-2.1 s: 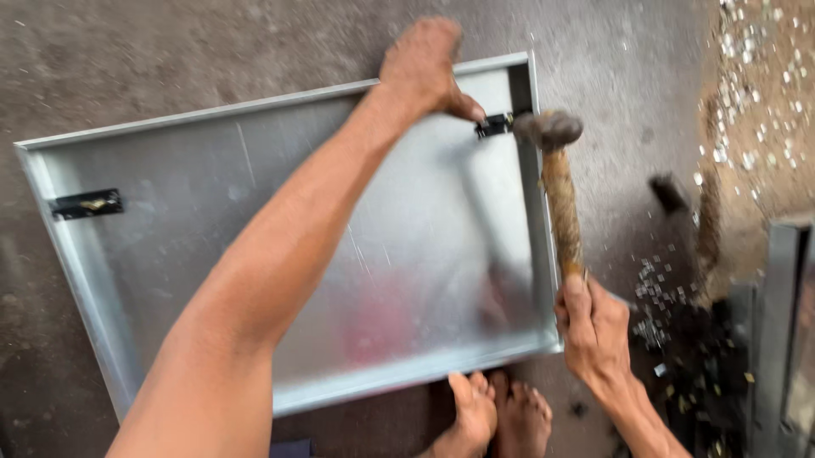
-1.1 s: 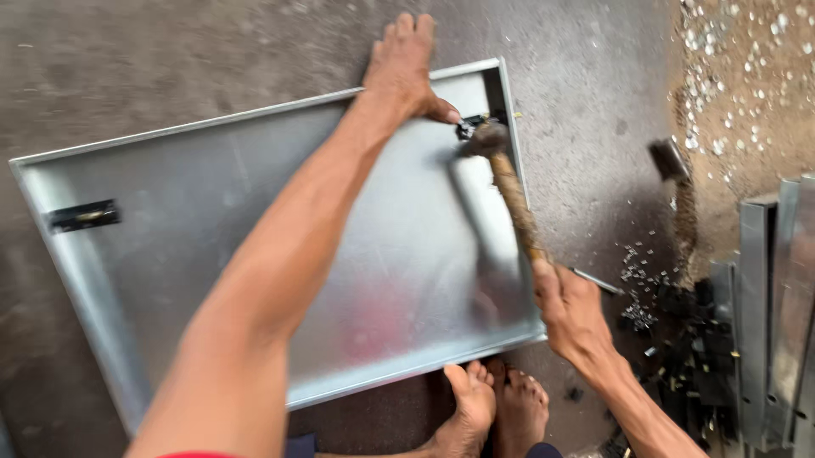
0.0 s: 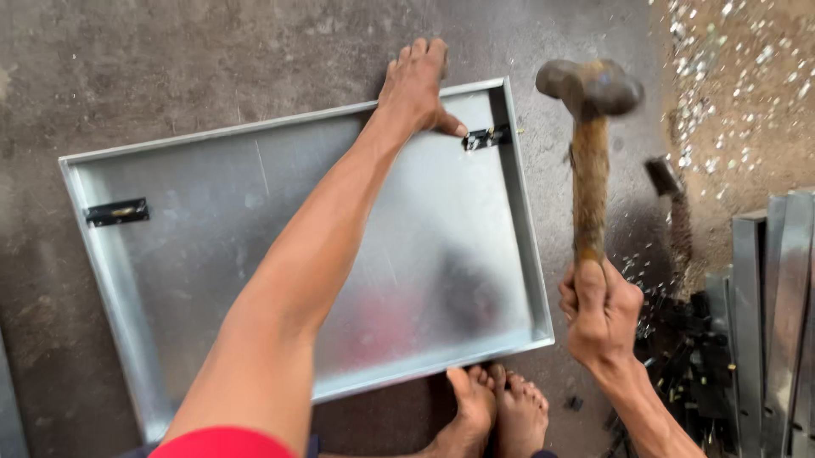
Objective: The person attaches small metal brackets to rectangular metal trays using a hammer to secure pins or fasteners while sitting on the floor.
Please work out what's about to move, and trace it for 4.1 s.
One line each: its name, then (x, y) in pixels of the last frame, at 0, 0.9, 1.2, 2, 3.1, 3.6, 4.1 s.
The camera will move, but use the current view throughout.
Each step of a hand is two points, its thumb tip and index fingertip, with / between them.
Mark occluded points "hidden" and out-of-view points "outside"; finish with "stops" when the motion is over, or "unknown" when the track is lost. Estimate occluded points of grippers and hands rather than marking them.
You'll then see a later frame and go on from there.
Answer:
galvanized metal tray: (312, 254) (307, 249) (307, 249) (304, 240) (318, 240) (291, 234) (290, 235)
wooden-handled hammer: (590, 178) (637, 202) (745, 179) (689, 145) (549, 231) (606, 169) (557, 229)
short steel punch: hidden (463, 123) (461, 124) (428, 31) (430, 32) hidden hidden
left hand: (460, 133)/(444, 59) (472, 128)/(469, 123) (465, 133)/(473, 124) (455, 111)/(419, 54) (456, 113)/(412, 40) (469, 98)/(438, 77) (375, 387)/(385, 393)
right hand: (589, 271)/(568, 295) (640, 290)/(605, 312) (654, 286)/(622, 285) (610, 258)/(576, 260) (570, 288)/(571, 299) (615, 224)/(631, 227) (453, 366)/(458, 346)

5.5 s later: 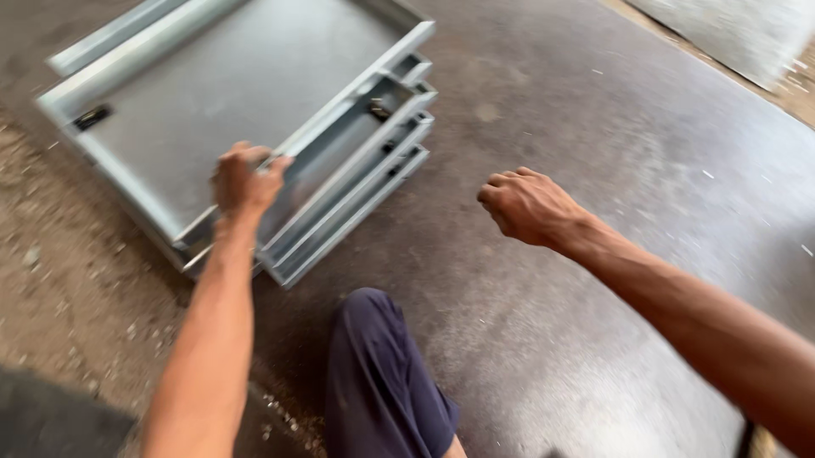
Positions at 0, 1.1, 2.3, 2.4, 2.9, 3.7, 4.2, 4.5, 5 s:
galvanized metal tray: (236, 95) hidden hidden hidden hidden (381, 228) hidden hidden hidden
shiny scratched metal tray: hidden outside (758, 359) (654, 317) (635, 318) (608, 347) (602, 314) (574, 333) (524, 338)
left hand: (287, 160)/(271, 155) outside (488, 253)/(493, 230) (441, 250)/(443, 225) (562, 418)/(563, 397) outside (579, 429)/(575, 400) (531, 449)/(520, 432) outside/(483, 453)
right hand: (487, 206)/(486, 206) outside outside outside/(630, 445) (589, 455)/(594, 437) outside outside outside outside

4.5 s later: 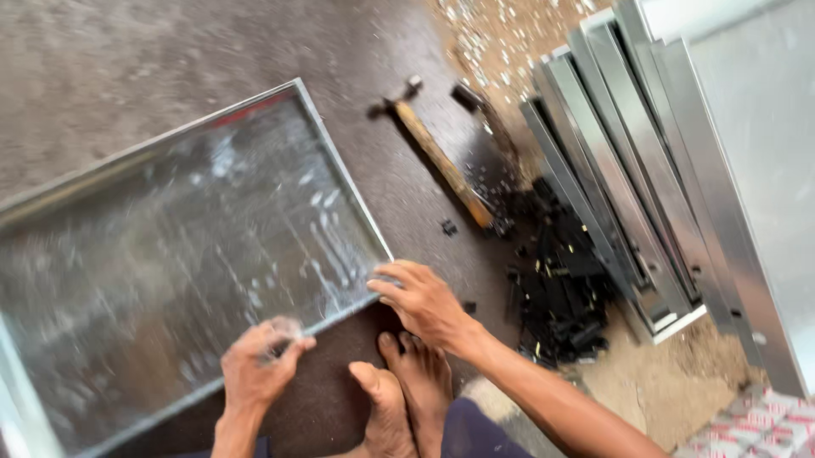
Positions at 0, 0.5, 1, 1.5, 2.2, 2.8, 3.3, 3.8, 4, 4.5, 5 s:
shiny scratched metal tray: (166, 274) (199, 290) (197, 294) (192, 298) (181, 300) stops
wooden-handled hammer: (437, 159) (437, 159) (437, 159) (437, 159) (437, 159) (437, 159) (437, 159) (437, 159) (437, 159) (437, 159) (388, 180)
black bracket with brass pin: hidden hidden hidden hidden (310, 260) (262, 220) (265, 180) (261, 176) (262, 174) (283, 163) (297, 168)
thin steel rod punch: hidden (477, 192) hidden hidden hidden hidden hidden hidden (313, 190) (370, 194) (431, 198)
left hand: (310, 338)/(294, 339) (320, 378)/(301, 379) (314, 377)/(295, 380) (311, 372)/(298, 374) (325, 268)/(316, 241) (279, 241)/(265, 214) (286, 198)/(281, 188) (291, 199)/(281, 191) (291, 198)/(280, 188) (311, 185)/(300, 175) (315, 188)/(307, 185)
right hand: (398, 293)/(385, 276) (517, 322)/(573, 282) (536, 259)/(557, 241) (527, 254)/(546, 235) (451, 299)/(451, 271) (479, 180)/(478, 172) (342, 162)/(339, 157) (309, 181)/(319, 173) (309, 192)/(323, 190) (385, 179)/(398, 151) (422, 218)/(427, 228)

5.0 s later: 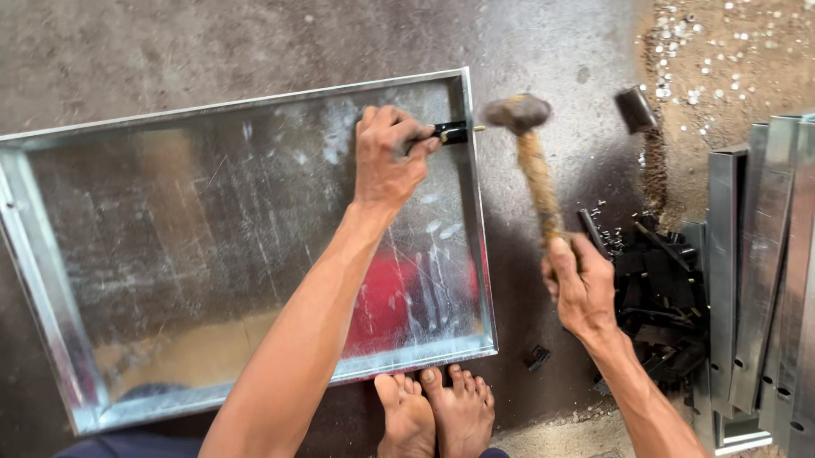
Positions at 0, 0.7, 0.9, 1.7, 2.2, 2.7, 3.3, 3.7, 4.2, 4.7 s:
wooden-handled hammer: (537, 181) (526, 166) (658, 196) (566, 205) (556, 136) (585, 182) (595, 222) (639, 152) (619, 125) (604, 103)
dark steel cylinder block: (635, 109) (635, 109) (635, 109) (635, 109) (635, 109) (635, 109) (549, 51) (467, 71) (473, 54) (512, 107)
black bracket with brass pin: (448, 132) (437, 134) (476, 99) (476, 99) (476, 99) (476, 99) (476, 99) (476, 99) (476, 99) (469, 92)
thin steel rod punch: (591, 232) (591, 232) (591, 232) (473, 78) hidden hidden (581, 275) stops
left hand: (435, 141)/(428, 135) (428, 143)/(424, 131) (529, 226)/(547, 202) (468, 89)/(477, 68) (462, 93)/(481, 66) (526, 108)/(530, 98) (559, 70)/(567, 39) (457, 83)/(471, 55) (464, 69)/(474, 39) (487, 110)/(496, 87)
right hand: (553, 240)/(545, 246) (538, 227)/(539, 253) (636, 261)/(613, 285) (578, 257)/(569, 283) (588, 213)/(590, 244) (601, 242)/(599, 263) (602, 280)/(595, 311) (631, 242)/(606, 262) (631, 203)/(607, 219) (620, 175)/(639, 202)

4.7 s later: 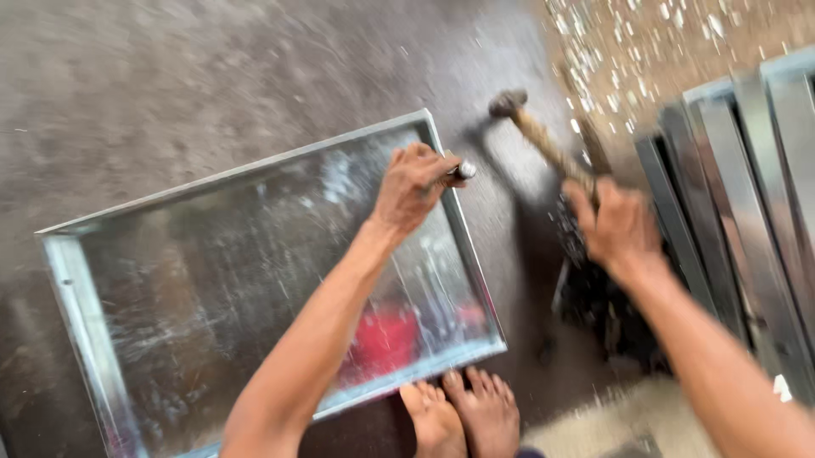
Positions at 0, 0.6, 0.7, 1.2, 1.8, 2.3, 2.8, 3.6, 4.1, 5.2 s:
shiny scratched metal tray: (274, 293) (274, 293) (274, 293) (291, 338) (272, 341) (302, 313) (318, 302) (314, 306) (309, 309) (306, 313)
wooden-handled hammer: (548, 146) (582, 192) (582, 192) (582, 192) (582, 192) (573, 183) (500, 235) (505, 225) (523, 223) (520, 244)
dark steel cylinder block: (461, 170) (560, 189) (560, 196) stops
black bracket with brass pin: (427, 166) (423, 161) (424, 167) (424, 182) (413, 177) (420, 191) stops
left hand: (448, 174)/(451, 156) (413, 174)/(404, 161) (414, 181)/(405, 165) (410, 436)/(396, 432) outside (415, 368)/(400, 367) (428, 185)/(397, 145) (433, 187)/(397, 132) (429, 186)/(394, 147) (427, 174)/(404, 147)
right hand: (574, 201)/(599, 219) (572, 223)/(575, 211) (570, 225)/(574, 216) (531, 274)/(528, 262) (481, 203)/(480, 182) (593, 223)/(617, 215) (531, 291)/(531, 300) (532, 296)/(535, 318) (531, 297)/(530, 312) (556, 289)/(555, 303)

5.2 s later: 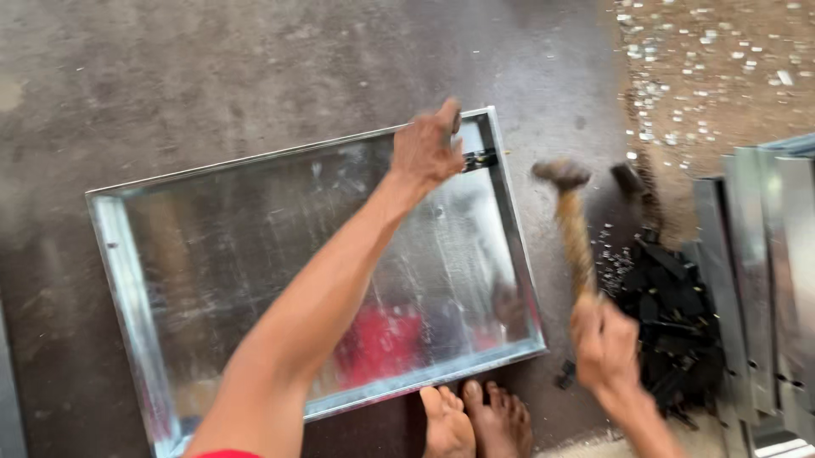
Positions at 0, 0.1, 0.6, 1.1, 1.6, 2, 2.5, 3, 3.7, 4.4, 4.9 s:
shiny scratched metal tray: (318, 277) (307, 277) (329, 230) outside (214, 270) (293, 238) (294, 271) stops
wooden-handled hammer: (576, 242) (580, 201) (662, 251) stops
black bracket with brass pin: (479, 160) (479, 160) (479, 160) (268, 255) outside (142, 397) stops
black bracket with brass pin: hidden hidden hidden hidden hidden hidden hidden (396, 254) (440, 242) (436, 254) (472, 235)
left hand: (467, 154)/(448, 121) (470, 144)/(446, 120) (444, 338)/(417, 327) unknown
right hand: (585, 294)/(577, 308) (593, 251)/(597, 273) (641, 274)/(652, 263) (568, 233)/(577, 190) (375, 315)/(353, 309) (627, 309)/(628, 293) (588, 311)/(587, 300) (614, 218)/(618, 217) (479, 240)/(479, 234) (465, 253)/(472, 240) (489, 244)/(497, 241)

